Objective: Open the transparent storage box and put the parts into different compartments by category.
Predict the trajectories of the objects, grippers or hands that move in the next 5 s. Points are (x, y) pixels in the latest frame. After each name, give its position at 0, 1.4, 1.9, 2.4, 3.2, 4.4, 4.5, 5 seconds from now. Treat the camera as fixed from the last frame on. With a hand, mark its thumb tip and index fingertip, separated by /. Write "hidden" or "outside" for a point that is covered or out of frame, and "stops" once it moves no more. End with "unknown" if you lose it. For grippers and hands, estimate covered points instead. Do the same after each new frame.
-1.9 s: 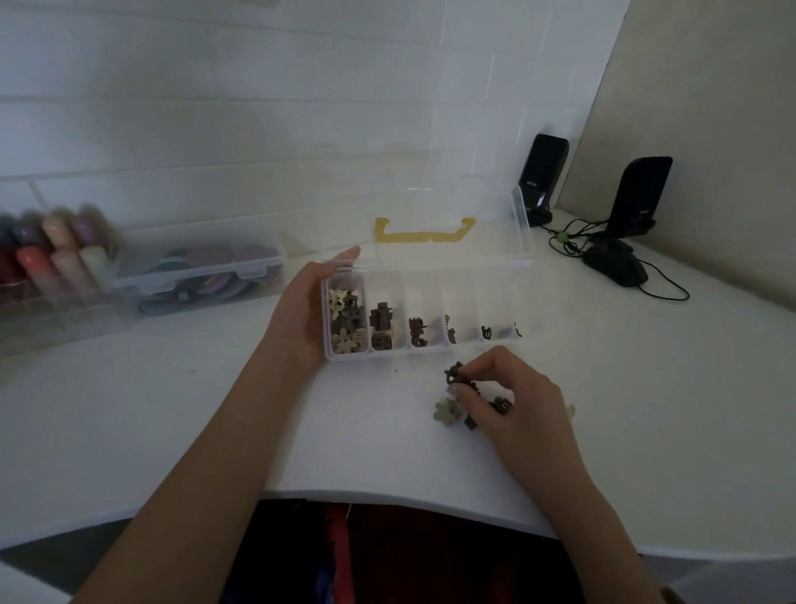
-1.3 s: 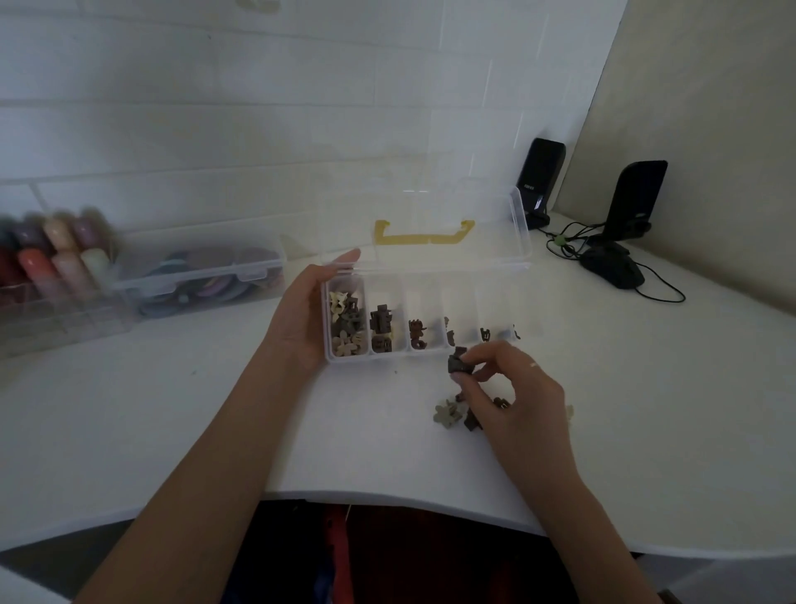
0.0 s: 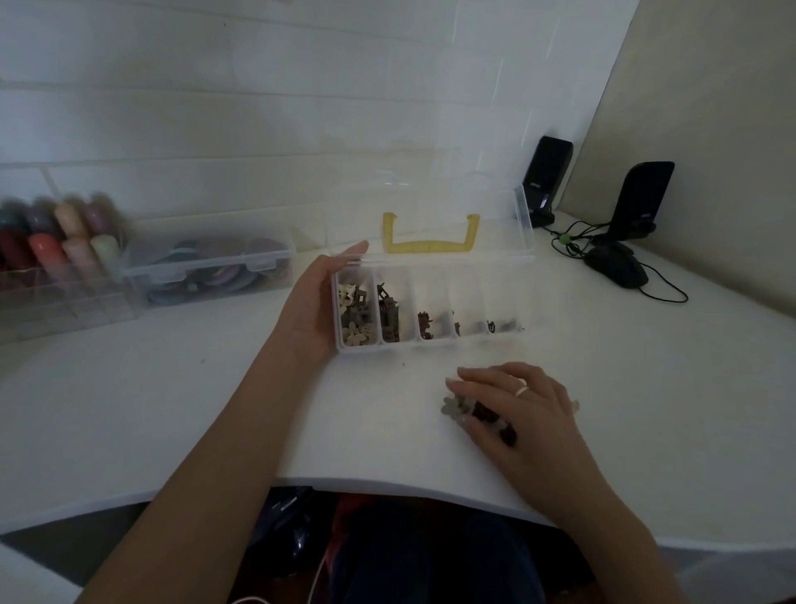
taupe flower hair clip: hidden (494, 408) (494, 408) (520, 394) (521, 384) hidden hidden hidden
tiny cream hair clip: (575, 406) (575, 406) (575, 406) (575, 406) (575, 406) hidden hidden (506, 379)
right hand: (465, 414)/(449, 386) (500, 296)/(483, 280) (475, 418)/(483, 374) (502, 407)/(504, 360) (517, 395)/(518, 381) (556, 408)/(569, 388) (548, 408)/(544, 392) (514, 378)/(508, 374)

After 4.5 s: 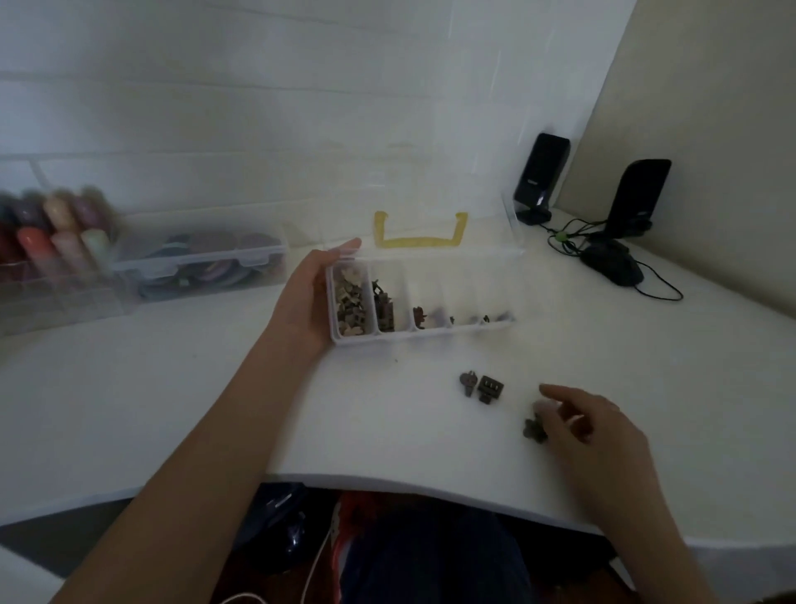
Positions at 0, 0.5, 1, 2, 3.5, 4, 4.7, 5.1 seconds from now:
clear compartment box with yellow handle: (422, 291) (418, 291) (418, 291) (417, 294) (400, 291) stops
tiny cream hair clip: hidden (495, 374) (496, 372) (468, 273) (485, 290) (490, 317) stops
dark brown square hair clip: (490, 389) (490, 389) (490, 389) (490, 389) (490, 389) (490, 389) (490, 389) (486, 371)
left hand: (360, 257)/(372, 246) (347, 256)/(363, 243) (353, 259)/(367, 245) (336, 257)/(361, 239) (315, 251)/(341, 233) (315, 249)/(341, 232) (327, 256)/(349, 233) (321, 253)/(348, 236)
right hand: (539, 404)/(535, 388) (504, 374)/(499, 370) (494, 372)/(500, 373) (472, 274)/(478, 269) (487, 292)/(481, 290) (504, 308)/(499, 331) (479, 384)/(470, 357) (477, 383)/(475, 369)

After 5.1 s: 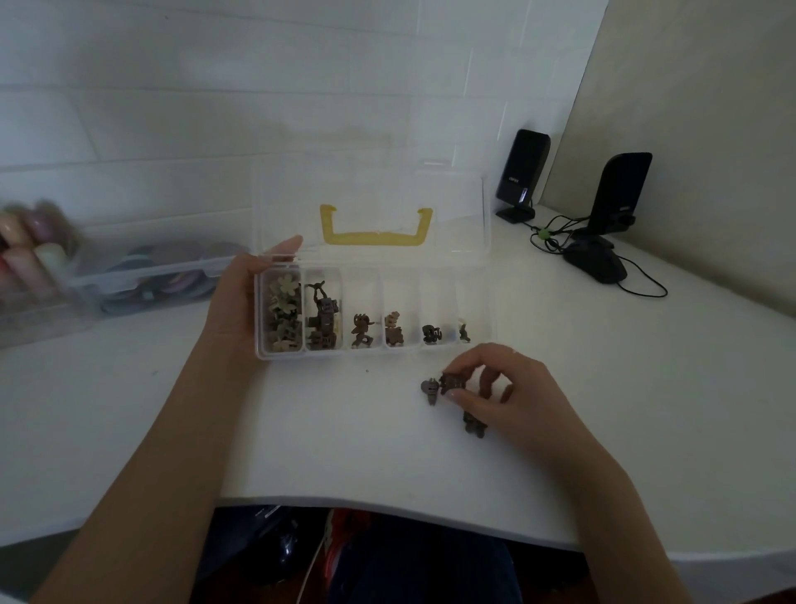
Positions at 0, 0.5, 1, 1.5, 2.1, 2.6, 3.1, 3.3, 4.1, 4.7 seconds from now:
clear compartment box with yellow handle: (373, 301) (373, 302) (374, 302) (375, 301) (381, 302) stops
dark brown square hair clip: (453, 384) (466, 349) (327, 288) (337, 306) (337, 306) (337, 306) (337, 306) (337, 306) (337, 306) hidden
small gray-brown rounded hair clip: (430, 390) (430, 390) (430, 390) (430, 390) (441, 387) (447, 381) (473, 343) (445, 322) (412, 335) hidden
dark olive flower hair clip: (475, 423) (475, 423) (475, 423) (475, 423) (475, 423) (475, 423) (475, 423) (475, 423) (479, 423) (294, 301)
left hand: (285, 263)/(312, 244) (282, 263)/(310, 242) (292, 262)/(312, 243) (290, 259)/(310, 245) (293, 265)/(321, 244) (287, 266)/(317, 244) (289, 271)/(319, 246) (290, 273)/(320, 245) (296, 267)/(326, 247) (305, 264)/(331, 249)
right hand: (450, 393)/(447, 379) (455, 359)/(469, 347) (329, 290)/(328, 278) (457, 302)/(443, 294) (438, 392)/(426, 379) (445, 393)/(439, 372) (464, 355)/(470, 339) (444, 327)/(438, 309) (478, 432)/(467, 402) (307, 311)/(310, 306)

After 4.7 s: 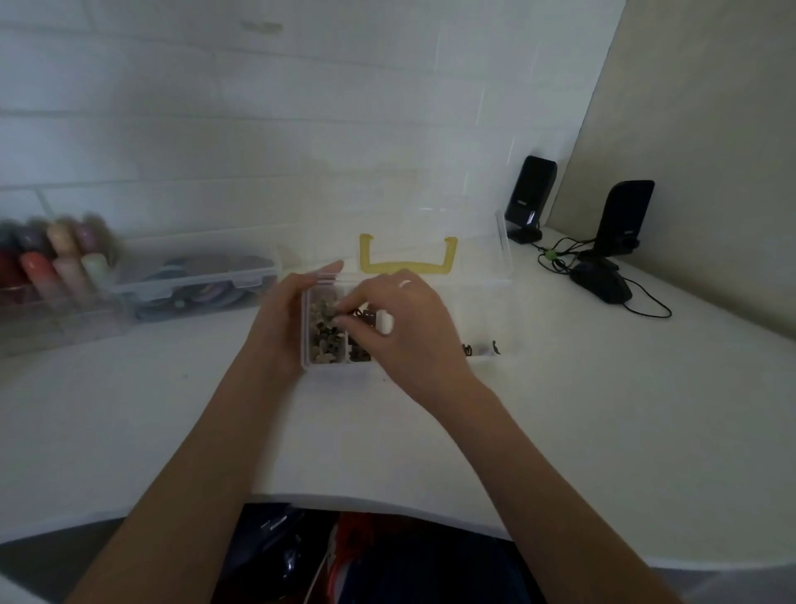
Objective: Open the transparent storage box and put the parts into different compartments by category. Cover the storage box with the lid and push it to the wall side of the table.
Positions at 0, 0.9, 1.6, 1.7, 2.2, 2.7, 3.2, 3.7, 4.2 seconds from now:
clear compartment box with yellow handle: (405, 319) (408, 323) (415, 326) (416, 327) (414, 325) (398, 311) (377, 262) (349, 249) (354, 248)
left hand: (337, 279)/(357, 266) (285, 275)/(314, 272) (354, 301)/(342, 293) (371, 331)/(343, 294) (374, 338)/(340, 293) (404, 350)/(385, 286) (380, 303)/(357, 258) (314, 254)/(294, 220) (321, 250)/(306, 235)
right hand: (337, 321)/(340, 317) (548, 264)/(503, 268) (482, 306)/(487, 295) (476, 318)/(490, 296) (475, 323)/(495, 300) (435, 321)/(454, 271) (394, 255)/(415, 248) (413, 224)/(432, 218) (396, 235)/(432, 216)

